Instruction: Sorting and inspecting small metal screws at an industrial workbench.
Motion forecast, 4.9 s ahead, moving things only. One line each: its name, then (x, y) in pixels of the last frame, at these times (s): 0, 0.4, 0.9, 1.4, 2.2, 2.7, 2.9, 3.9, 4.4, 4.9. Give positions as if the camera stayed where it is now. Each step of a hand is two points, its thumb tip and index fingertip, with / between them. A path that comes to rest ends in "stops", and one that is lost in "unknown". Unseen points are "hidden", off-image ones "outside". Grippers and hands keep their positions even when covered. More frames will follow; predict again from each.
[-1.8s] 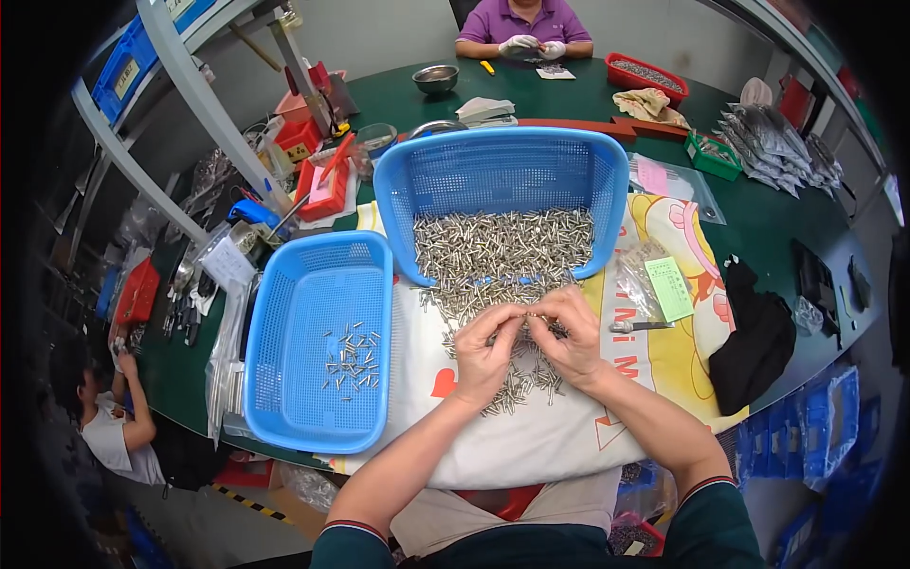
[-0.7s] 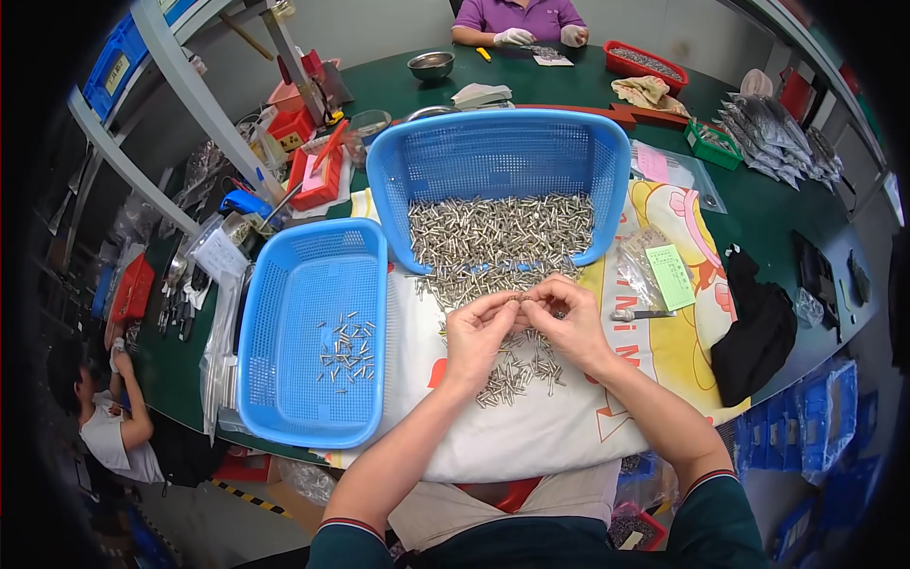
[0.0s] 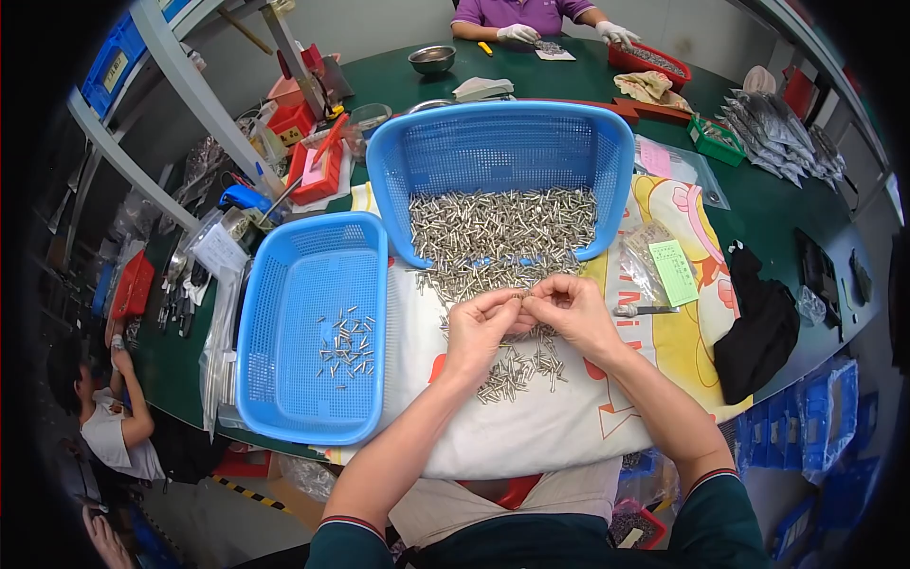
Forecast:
bunch of small metal screws: (523, 293) (523, 293) (524, 295) (529, 296) (532, 305) (531, 310) (527, 313) hidden hidden hidden
left hand: (512, 300)/(521, 293) (511, 302)/(522, 295) (512, 302)/(524, 296) (516, 301)/(525, 296) (516, 299)/(531, 305) (517, 304)/(532, 312) (514, 305)/(532, 314) (439, 380)/(445, 367) (467, 405)/(471, 395) (452, 405)/(452, 387)
right hand: (522, 302)/(525, 302) (522, 303)/(527, 306) (523, 304)/(529, 306) (528, 305)/(530, 306) (535, 300)/(536, 311) (531, 306)/(540, 320) (528, 307)/(543, 320) (521, 354)/(530, 348) (547, 386)/(551, 382) (546, 389)/(543, 385)

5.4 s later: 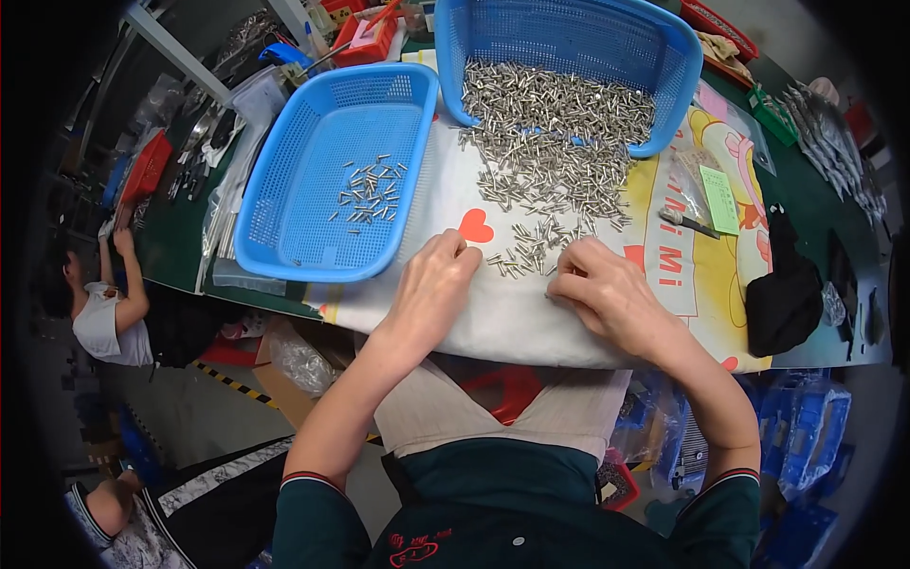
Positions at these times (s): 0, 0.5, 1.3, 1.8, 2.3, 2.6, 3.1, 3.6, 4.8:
bunch of small metal screws: hidden hidden (507, 269) (495, 271) hidden hidden hidden (570, 160) (572, 186)
left hand: (467, 268)/(466, 262) (481, 256)/(486, 251) (483, 269)/(494, 261) (475, 276)/(483, 269) (489, 264)/(488, 257) (496, 267)/(496, 261) (480, 281)/(486, 276) (553, 167)/(558, 157) (561, 185)/(567, 181)
right hand: (572, 295)/(567, 288) (558, 309)/(564, 305) (518, 278)/(523, 276) (591, 290)/(588, 287) (589, 292)/(585, 285) (585, 293)/(581, 287) (574, 297)/(575, 293) (579, 171)/(580, 160) (572, 193)/(572, 190)

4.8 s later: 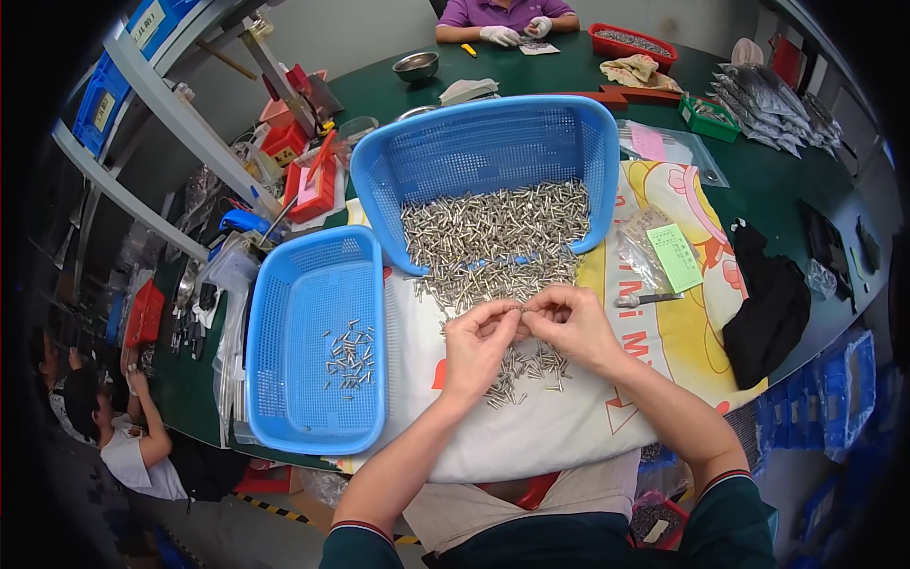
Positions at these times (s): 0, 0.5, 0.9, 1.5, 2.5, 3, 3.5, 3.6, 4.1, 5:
bunch of small metal screws: (522, 309) (525, 312) (526, 312) (526, 315) (526, 323) (524, 327) hidden hidden hidden hidden
left hand: (512, 312)/(517, 305) (514, 318)/(522, 313) (518, 319)/(522, 314) (514, 321)/(521, 315) (511, 316)/(526, 320) (510, 316)/(526, 321) (441, 338)/(462, 359) (377, 333)/(391, 347) (462, 396)/(462, 390) (472, 379)/(469, 374)
right hand: (524, 316)/(524, 312) (525, 323)/(527, 321) (528, 321)/(526, 321) (522, 325)/(529, 323) (532, 319)/(533, 328) (529, 316)/(537, 334) (537, 297)/(543, 313) (536, 303)/(542, 309) (518, 380)/(520, 376) (509, 369)/(507, 362)

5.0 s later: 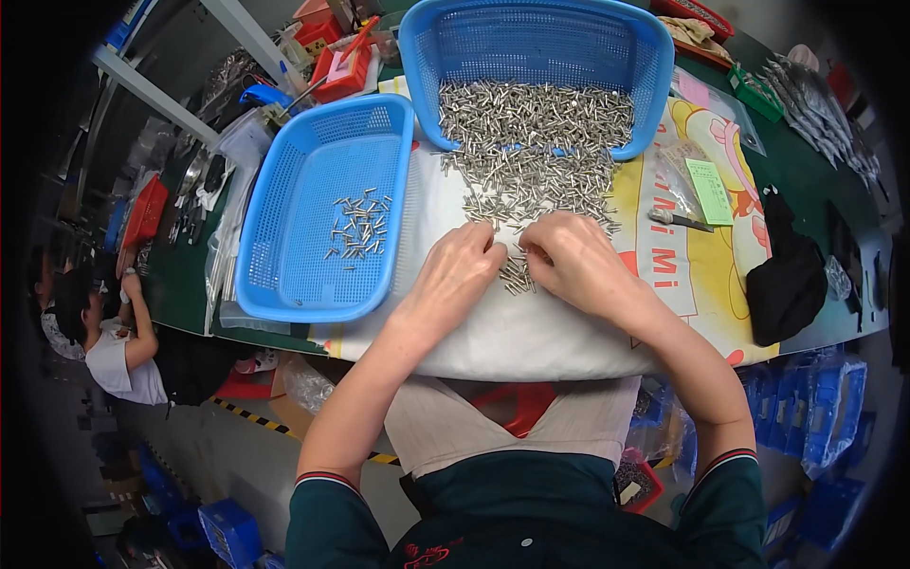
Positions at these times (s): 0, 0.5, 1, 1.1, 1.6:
left hand: (489, 265)/(488, 259) (483, 262)/(479, 259) (501, 261)/(505, 252) (500, 261)/(507, 251) (507, 258)/(511, 252)

